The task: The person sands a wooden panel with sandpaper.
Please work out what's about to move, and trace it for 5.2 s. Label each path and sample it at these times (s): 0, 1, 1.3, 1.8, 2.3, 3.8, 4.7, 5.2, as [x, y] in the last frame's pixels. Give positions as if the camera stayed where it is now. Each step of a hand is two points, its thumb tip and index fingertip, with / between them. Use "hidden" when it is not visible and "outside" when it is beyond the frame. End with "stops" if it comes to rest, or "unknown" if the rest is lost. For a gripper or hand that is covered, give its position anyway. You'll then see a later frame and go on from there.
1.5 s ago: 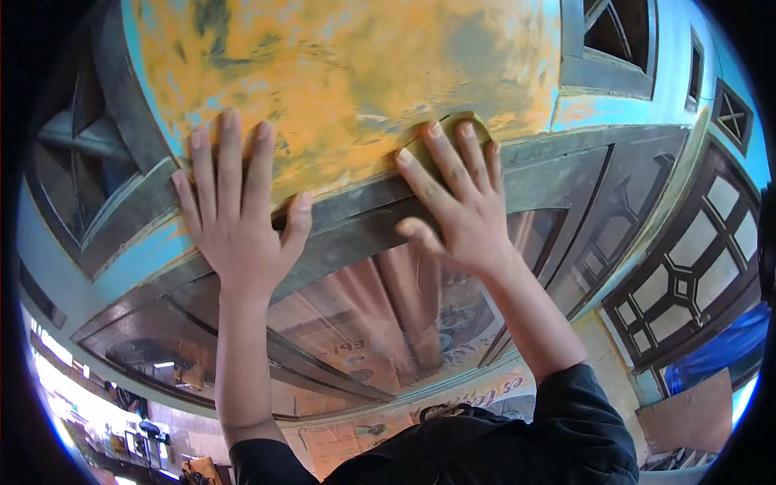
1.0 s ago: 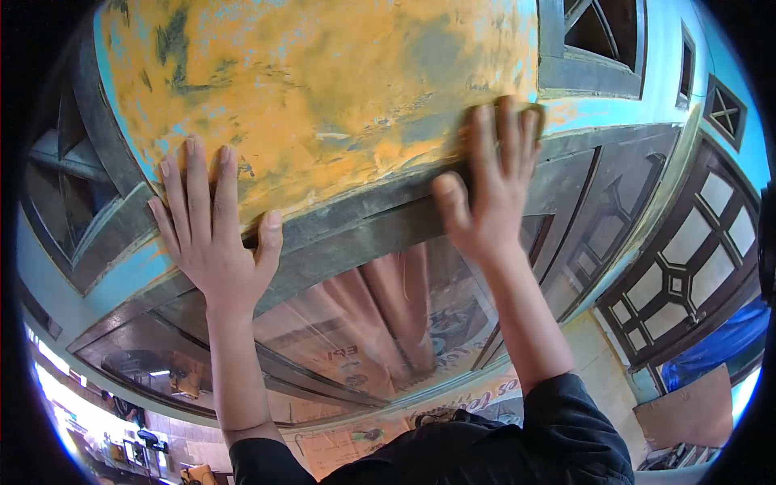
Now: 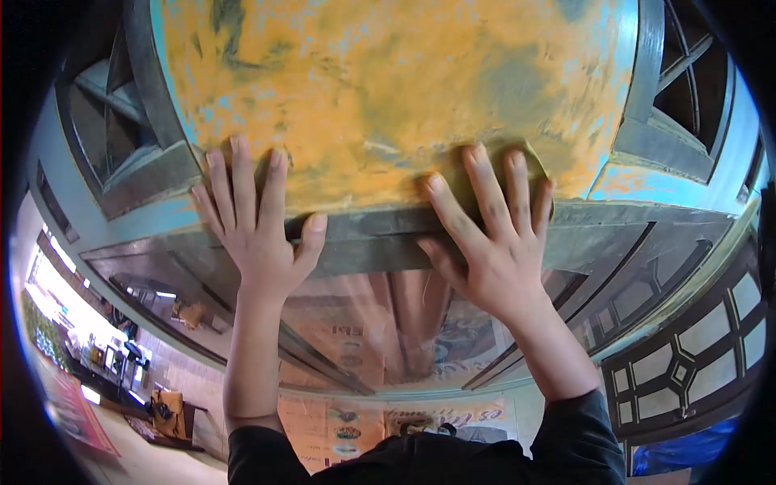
yellow-green sandpaper sheet: [495, 182] [489, 187] [477, 195] [371, 123] [293, 155] [222, 53] [230, 193] [282, 197]
left hand: [315, 212]/[278, 151] [281, 241]/[244, 200] [282, 243]/[244, 200] [259, 239]/[228, 195] [204, 234]/[175, 202] [205, 245]/[180, 212] [200, 253]/[182, 214] [204, 246]/[182, 213]
right hand: [430, 244]/[427, 186] [415, 223]/[443, 158] [393, 232]/[429, 168] [313, 210]/[307, 131] [268, 241]/[255, 170] [222, 161]/[216, 77] [220, 266]/[199, 216] [256, 259]/[247, 202]

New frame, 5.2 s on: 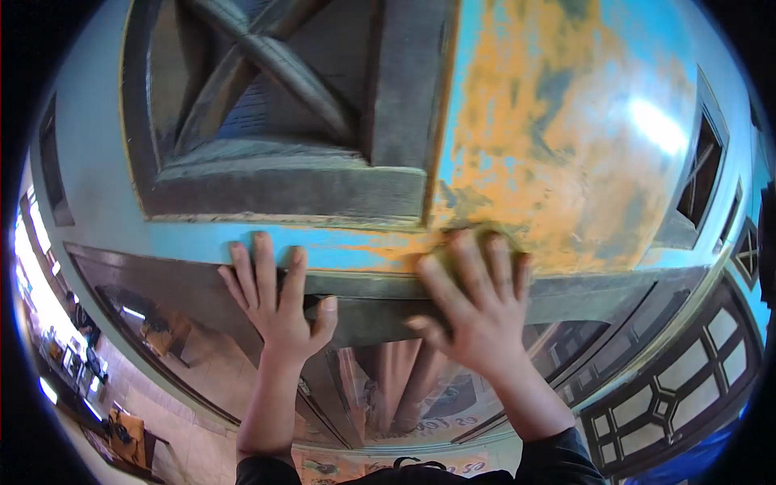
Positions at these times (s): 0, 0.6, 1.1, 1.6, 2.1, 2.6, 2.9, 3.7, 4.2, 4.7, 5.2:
yellow-green sandpaper sheet: [475, 257] [560, 283] [644, 267] [628, 273] [652, 246] [640, 259] [639, 253] [671, 266] [661, 270] [648, 274] [664, 263]
left hand: [326, 293]/[298, 246] [435, 312]/[395, 253] [519, 313]/[497, 267] [537, 309]/[513, 267] [551, 311]/[534, 269] [602, 217]/[616, 154] [619, 182]/[635, 125] [614, 278]/[645, 256] [611, 278]/[642, 254] stops
right hand: [413, 314]/[429, 255] [500, 322]/[530, 274] [606, 281]/[626, 253] [595, 297]/[613, 263] [619, 276]/[636, 238] [608, 298]/[621, 251] [614, 291]/[623, 240] [649, 277]/[664, 255] [639, 289]/[657, 265] [630, 292]/[645, 271] [650, 281]/[656, 259]

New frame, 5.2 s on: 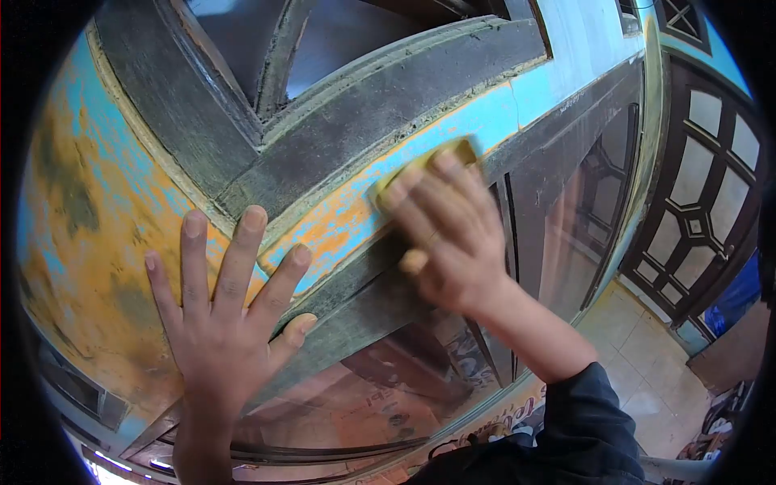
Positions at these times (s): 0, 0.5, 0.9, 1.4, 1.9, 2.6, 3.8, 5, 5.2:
yellow-green sandpaper sheet: [427, 177] [457, 145] [510, 117] [407, 220] [468, 159] hidden hidden hidden hidden
left hand: [297, 315]/[293, 250] [300, 313]/[296, 245] [297, 320]/[301, 256] [330, 317]/[335, 244] [278, 327]/[261, 258] unknown
right hand: [395, 256]/[387, 194] [429, 202]/[425, 147] [476, 158]/[478, 107] [395, 279]/[369, 241] [435, 212]/[429, 157] unknown

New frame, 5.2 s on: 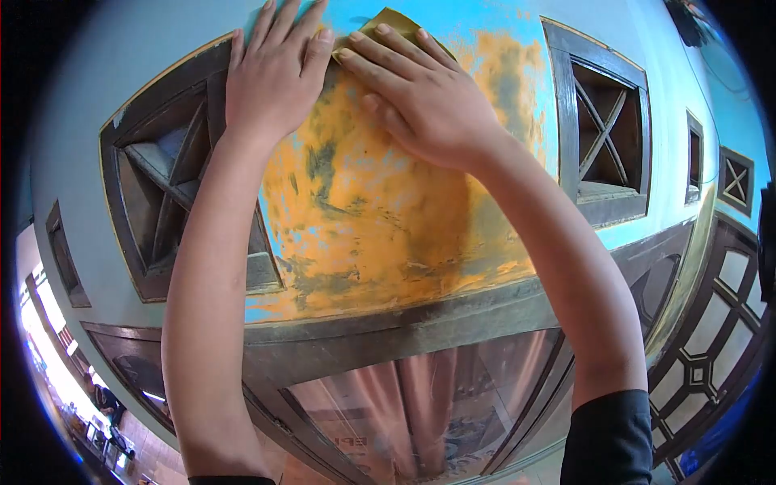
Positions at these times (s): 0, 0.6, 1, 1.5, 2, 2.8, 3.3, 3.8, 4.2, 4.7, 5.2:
yellow-green sandpaper sheet: [390, 46] [431, 51] hidden hidden hidden [419, 139] [381, 78] [388, 82] [381, 81] [376, 205] [367, 201]
left hand: [324, 37]/outside [438, 118]/[444, 35] [398, 17]/outside [375, 19]/outside [366, 16]/outside [437, 220]/[450, 158] [429, 133]/[419, 64] [455, 168]/[437, 90] [452, 150]/[427, 69] [434, 263]/[405, 193] [422, 248]/[392, 181]
right hand: [367, 99]/[352, 55] [474, 89]/[451, 70] [508, 74]/[499, 48] [503, 68]/[499, 34] [516, 62]/[513, 34] [536, 55]/[528, 31] [530, 56]/[524, 34] [530, 58]/[522, 36] [531, 61]/[524, 38] [510, 74]/[513, 47] [496, 147]/[494, 103]

